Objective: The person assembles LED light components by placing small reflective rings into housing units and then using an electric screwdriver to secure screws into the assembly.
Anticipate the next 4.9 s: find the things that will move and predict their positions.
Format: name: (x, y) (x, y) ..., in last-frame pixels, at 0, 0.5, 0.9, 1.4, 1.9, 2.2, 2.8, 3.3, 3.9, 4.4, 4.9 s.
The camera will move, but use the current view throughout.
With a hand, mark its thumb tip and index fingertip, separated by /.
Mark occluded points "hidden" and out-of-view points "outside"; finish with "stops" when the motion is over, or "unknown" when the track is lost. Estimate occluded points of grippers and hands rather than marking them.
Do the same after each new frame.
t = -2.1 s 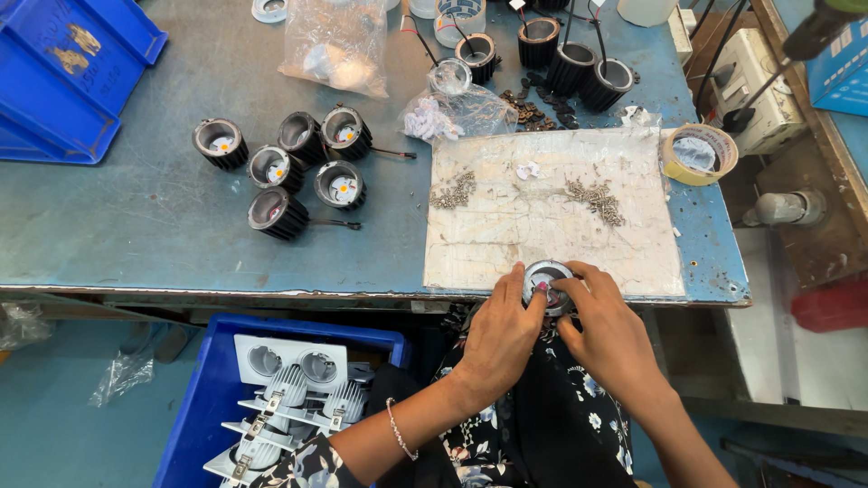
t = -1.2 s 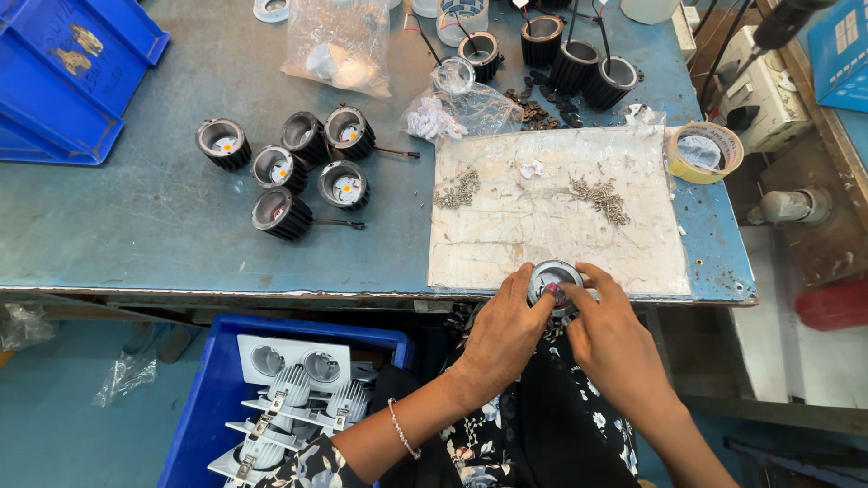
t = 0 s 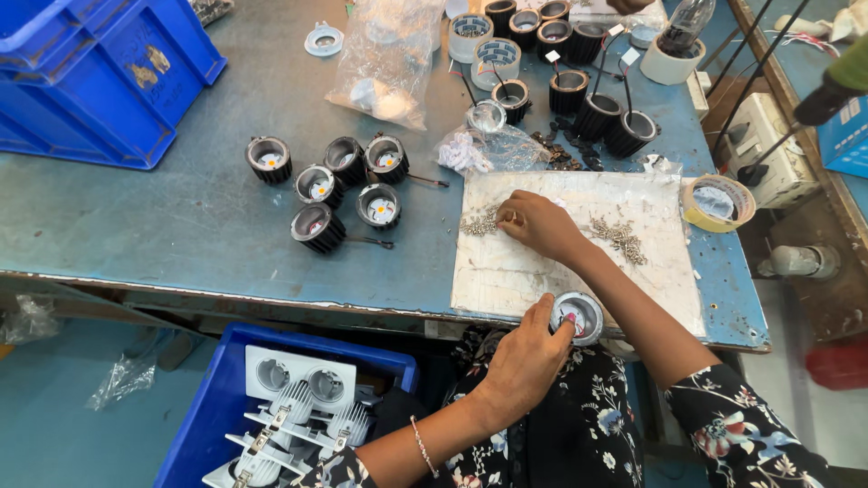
green electric screwdriver: (837, 84) (837, 84) (837, 84) (837, 84) outside (866, 103) (783, 110) (716, 105) (637, 235) (628, 226) (617, 223)
right hand: (501, 227)/(502, 222) (665, 209)/(661, 205) (723, 165)/(725, 166) (702, 148)/(710, 149) (714, 194)/(728, 191) (732, 184)/(760, 183) (723, 192)/(762, 165) (759, 172)/(756, 164) (815, 253)/(721, 218) (786, 262)/(704, 220) (758, 247)/(697, 207)

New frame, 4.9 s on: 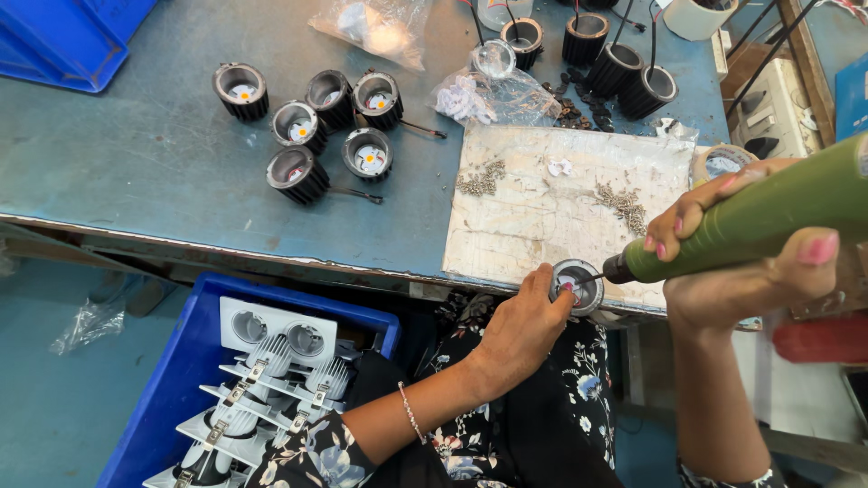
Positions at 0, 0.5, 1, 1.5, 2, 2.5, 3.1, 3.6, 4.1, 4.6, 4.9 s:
black finned LED housing: (576, 287) (576, 282) (580, 239) (565, 247) stops
green electric screwdriver: (753, 220) (793, 260) (834, 348) (833, 367) (811, 373) outside outside outside outside hidden hidden
left hand: (555, 314)/(560, 291) (565, 315)/(565, 292) (575, 275)/(570, 246) (502, 188)/(499, 179) (504, 173)/(498, 173) (529, 322)/(534, 328) (567, 394)/(575, 401) (564, 384)/(572, 397) (577, 376)/(579, 386) (578, 380)/(584, 392) (587, 386)/(594, 398)
right hand: (824, 248)/(743, 193) outside/(802, 229) (865, 319)/outside (799, 355)/outside (806, 343)/(831, 354) outside outside/(828, 381) outside/(815, 371) outside/(830, 359) outside/(851, 366) outside

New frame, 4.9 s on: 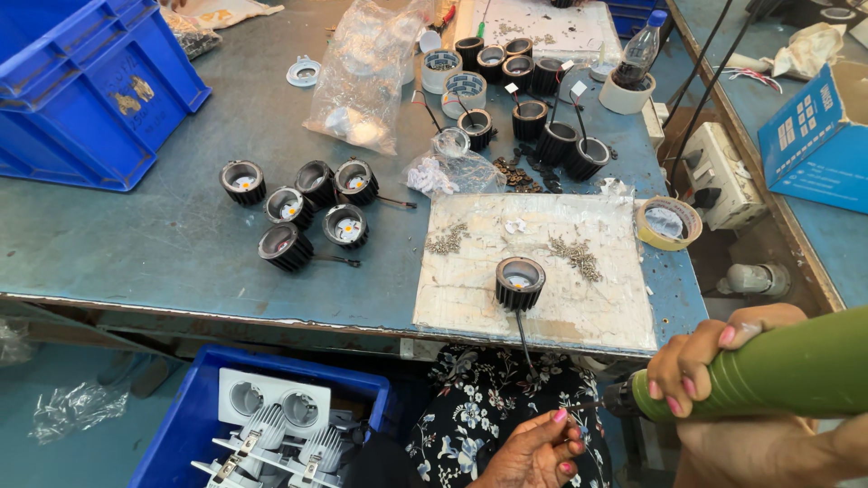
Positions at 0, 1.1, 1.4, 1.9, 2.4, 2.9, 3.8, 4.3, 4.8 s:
green electric screwdriver: (766, 373) (752, 378) (749, 368) (737, 367) (755, 371) (764, 389) (776, 389) (780, 381) (802, 414)
small metal screw: (570, 413) (566, 411) (558, 405) (559, 402) (560, 410) (559, 415) (553, 418) (557, 432) hidden
left hand: (558, 411)/(567, 423) (554, 405)/(561, 416) (547, 398)/(553, 411) (547, 399)/(553, 408) (551, 402)/(555, 414) (549, 409)/(553, 419) (543, 412)/(547, 423) (552, 438)/(553, 434) (586, 475)/(581, 457)
right hand: outside/(733, 328) (858, 428)/(728, 354) (852, 399)/(710, 348) (840, 408)/(713, 350) (866, 421)/(715, 342) outside/(730, 361) (866, 467)/(706, 353) outside/(715, 358) outside/(735, 380)

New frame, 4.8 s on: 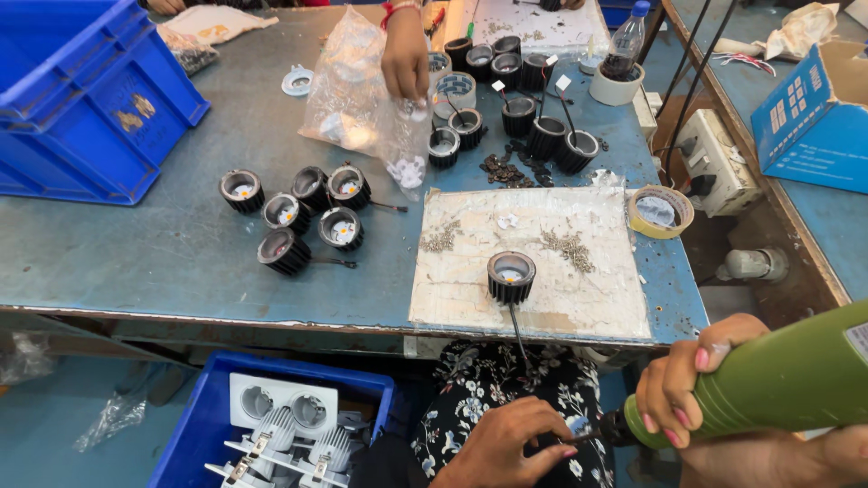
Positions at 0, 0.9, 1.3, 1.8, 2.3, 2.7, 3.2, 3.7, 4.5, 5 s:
black finned LED housing: (510, 277) (510, 277) (510, 277) (510, 277) (510, 277) (506, 274) (452, 233) (480, 293) (488, 295) (490, 293)
green electric screwdriver: (766, 382) (764, 381) (758, 373) (759, 372) (756, 356) (762, 360) (763, 351) (749, 359) (660, 182) (632, 169)
left hand: (572, 456)/(567, 439) (568, 461)/(572, 432) (493, 292)/(477, 235) outside/(366, 475) (509, 401)/(500, 397) (493, 293)/(507, 220) (470, 251)/(437, 214) (517, 297)/(461, 279) (496, 327)/(485, 290) (492, 323)/(485, 288)
right hand: (843, 380)/(703, 354) outside/(721, 377) (867, 415)/(718, 372) (856, 409)/(723, 366) (864, 412)/(699, 357) (854, 419)/(699, 365) (839, 408)/(691, 359) (841, 412)/(691, 362) (695, 201)/(605, 188) (629, 180)/(576, 165)

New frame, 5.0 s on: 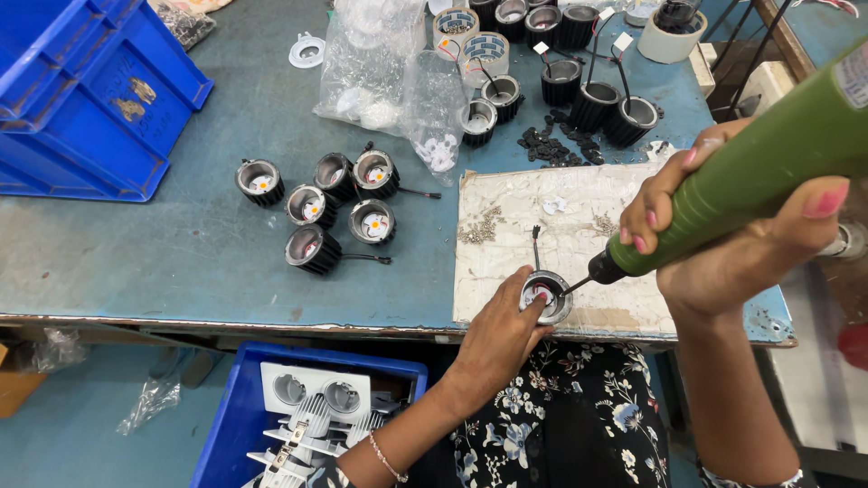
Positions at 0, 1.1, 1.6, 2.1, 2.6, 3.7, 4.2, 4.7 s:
black finned LED housing: (545, 297) (542, 298) (546, 302) (549, 302) (547, 302) (552, 305) (552, 304) (550, 329)
green electric screwdriver: (753, 165) (786, 183) (758, 149) (731, 117) (705, 87) stops
left hand: (551, 333)/(541, 294) (532, 331)/(536, 287) (531, 331)/(537, 294) (530, 326)/(531, 299) (529, 334)/(546, 290) (544, 300)/(538, 292) (542, 293)/(537, 285) (543, 357)/(544, 311)
right hand: (839, 219)/(698, 170) (758, 272)/(806, 233) (580, 323)/(556, 297) (577, 325)/(559, 303) (570, 329)/(560, 301) (566, 337)/(556, 304) (555, 336)/(555, 302) (565, 359)/(563, 309)

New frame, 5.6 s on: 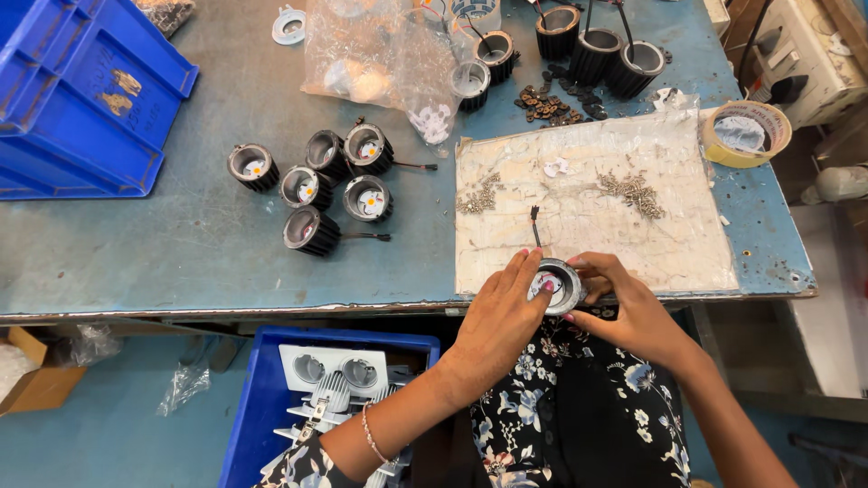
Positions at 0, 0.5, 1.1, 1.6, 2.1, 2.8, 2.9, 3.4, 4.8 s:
black finned LED housing: (555, 287) (554, 288) (556, 285) (555, 285) (555, 287) (548, 290) (552, 298) (599, 322) (557, 276)
green electric screwdriver: (686, 4) (686, 4) (686, 4) (633, 31) (672, 107) (702, 113) (756, 54) stops
left hand: (522, 313)/(542, 280) (526, 316)/(541, 278) (525, 316)/(543, 282) (522, 311)/(541, 287) (521, 311)/(544, 284) (548, 325)/(546, 289) (554, 334)/(551, 297) (579, 357)/(589, 318) (543, 304)/(544, 281)
right hand: (568, 321)/(571, 264) (569, 322)/(557, 281) (709, 168)/(766, 101) (628, 128)/(645, 61) (645, 115)/(640, 81) (753, 196)/(701, 203) (679, 245)/(650, 253) (618, 276)/(598, 279) (599, 280)/(579, 264)

